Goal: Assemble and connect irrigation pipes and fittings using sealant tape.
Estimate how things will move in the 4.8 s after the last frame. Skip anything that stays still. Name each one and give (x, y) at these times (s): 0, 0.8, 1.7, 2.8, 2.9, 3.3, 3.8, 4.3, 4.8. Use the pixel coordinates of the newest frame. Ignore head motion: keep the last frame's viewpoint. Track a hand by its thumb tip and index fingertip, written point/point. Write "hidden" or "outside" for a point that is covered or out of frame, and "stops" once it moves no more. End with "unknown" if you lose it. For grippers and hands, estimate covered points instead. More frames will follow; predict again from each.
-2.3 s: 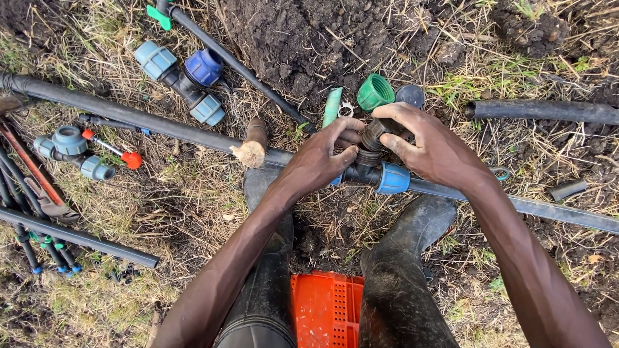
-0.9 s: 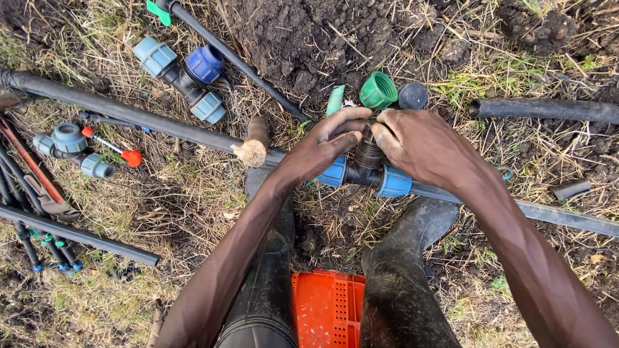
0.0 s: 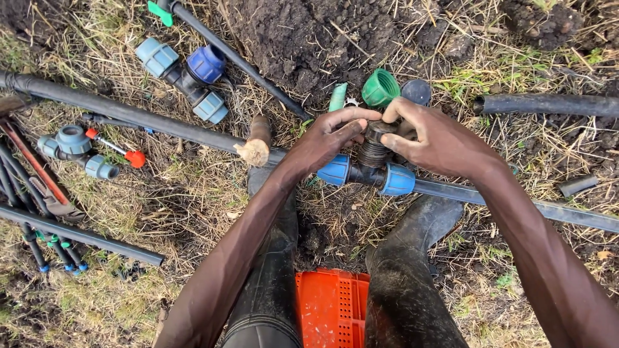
black threaded adapter: (378, 134) (378, 133) (384, 135) (387, 137) (387, 137) (379, 135) (435, 130) (434, 142) (431, 132)
left hand: (364, 121)/(380, 112) (351, 119)/(373, 113) (376, 103)/(370, 102) (379, 176)/(378, 113) (385, 174)/(384, 111) (387, 172)/(386, 114) (358, 152)/(363, 137) (350, 146)/(354, 140) (341, 145)/(347, 138)
right hand: (391, 142)/(388, 124) (369, 132)/(392, 135) (393, 143)/(402, 143) (389, 143)/(381, 128) (389, 142)/(381, 128) (367, 138)/(380, 126) (429, 123)/(445, 118) (418, 148)/(438, 132) (416, 140)/(435, 120)

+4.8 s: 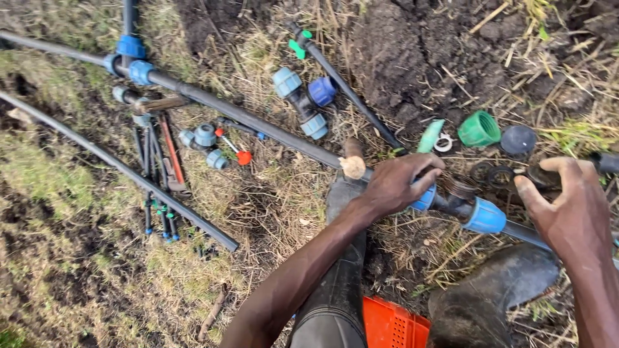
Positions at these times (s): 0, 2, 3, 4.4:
black threaded adapter: (540, 177) (527, 171) (532, 174) (532, 174)
small tee fitting with three pale blue caps: (204, 145) (281, 189) (378, 240) (412, 233)
short light green pipe piece: (429, 137) (429, 137) (429, 137) (444, 135)
left hand: (437, 174)/(443, 169) (278, 204)/(268, 174) (366, 251)/(371, 221) (438, 182)/(434, 155)
right hand: (519, 183)/(544, 166) (507, 185)/(526, 158) (430, 247)/(422, 222) (448, 145)/(457, 123)

